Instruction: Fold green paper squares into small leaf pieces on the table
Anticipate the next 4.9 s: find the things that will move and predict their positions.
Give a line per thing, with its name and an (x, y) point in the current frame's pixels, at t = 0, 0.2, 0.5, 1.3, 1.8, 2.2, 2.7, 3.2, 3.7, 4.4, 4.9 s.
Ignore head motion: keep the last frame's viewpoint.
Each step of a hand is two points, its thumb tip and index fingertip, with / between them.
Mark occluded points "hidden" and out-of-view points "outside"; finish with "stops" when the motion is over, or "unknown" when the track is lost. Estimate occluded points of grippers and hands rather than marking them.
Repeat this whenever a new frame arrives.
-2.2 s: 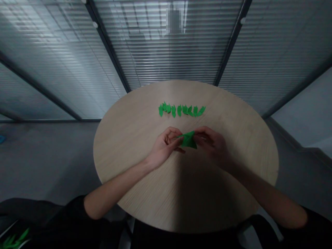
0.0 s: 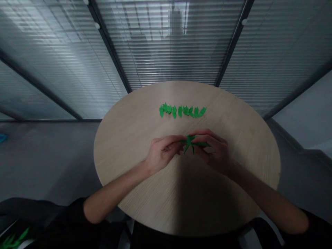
left hand: (181, 144)/(186, 140) (183, 145)/(187, 143) (186, 147)/(186, 144) (186, 149)/(182, 147) (187, 150)/(184, 146) (186, 149)/(183, 148) (187, 148)/(185, 146) (188, 148)/(185, 144) (190, 148)/(186, 146) (190, 148)/(187, 145) (190, 147)/(187, 143)

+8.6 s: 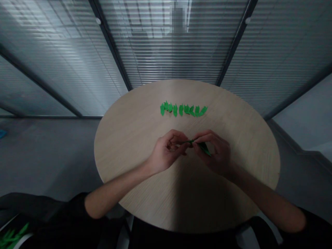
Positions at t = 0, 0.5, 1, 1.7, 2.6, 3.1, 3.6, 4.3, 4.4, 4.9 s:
left hand: (191, 145)/(185, 141) (190, 144)/(188, 142) (193, 147)/(191, 141) (190, 147)/(190, 143) (188, 146)/(188, 143) (188, 145)/(186, 142) (184, 142)/(184, 139) (186, 147)/(187, 140) (186, 147)/(188, 141) (188, 143)/(188, 138)

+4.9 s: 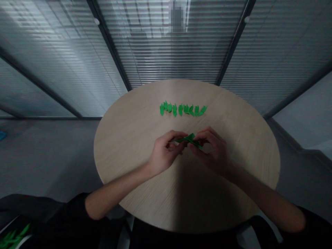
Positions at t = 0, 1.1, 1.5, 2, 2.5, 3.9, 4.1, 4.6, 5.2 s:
partly folded green paper piece: (191, 139) (188, 141) (187, 142) (187, 142) (187, 139) (179, 144) (179, 146) stops
left hand: (187, 143)/(187, 138) (185, 143)/(187, 140) (186, 144)/(186, 140) (186, 141)/(186, 139) (186, 143)/(184, 133) (188, 147)/(185, 145) stops
right hand: (191, 146)/(194, 143) (192, 147)/(186, 145) (192, 147)/(187, 144) (192, 146)/(189, 146) (195, 144)/(193, 142) (191, 147)/(192, 146) stops

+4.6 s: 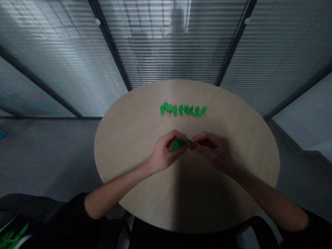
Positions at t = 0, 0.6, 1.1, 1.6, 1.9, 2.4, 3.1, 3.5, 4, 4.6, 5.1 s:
left hand: (190, 146)/(185, 144) (188, 146)/(184, 145) (186, 144)/(181, 144) (185, 145)/(181, 144) (185, 145)/(181, 144) (184, 146)/(181, 144) (184, 147)/(182, 145) (183, 147)/(182, 145) (183, 146)/(182, 144) (186, 147)/(183, 143) (185, 148)/(186, 140)
right hand: (192, 146)/(193, 146) (191, 145)/(192, 145) (191, 144)/(192, 142) (191, 142)/(193, 143) (192, 143)/(192, 144) (191, 143)/(192, 137) (189, 143)/(190, 150) stops

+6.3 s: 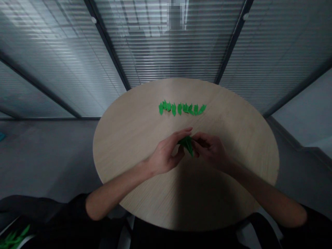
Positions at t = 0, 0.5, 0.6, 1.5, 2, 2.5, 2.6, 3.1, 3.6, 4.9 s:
partly folded green paper piece: (187, 144) (189, 144) (190, 144) (187, 135) (185, 138) (190, 143) (190, 143) (192, 140) (191, 142) (190, 146)
left hand: (181, 151)/(192, 134) (180, 151)/(194, 134) (180, 151)/(194, 134) (189, 149)/(183, 135) (180, 139)/(184, 137) (183, 144)/(183, 145) (185, 146)/(185, 144) (186, 145)/(184, 137) (186, 144)/(183, 138) (184, 143)/(184, 138)
right hand: (188, 143)/(190, 147) (189, 143)/(189, 146) (190, 143)/(189, 146) (191, 140)/(189, 138) (197, 141)/(194, 132) (190, 149)/(188, 139) (191, 147)/(190, 141) (190, 145)/(191, 139) (194, 142)/(193, 141) (192, 144)/(192, 145)

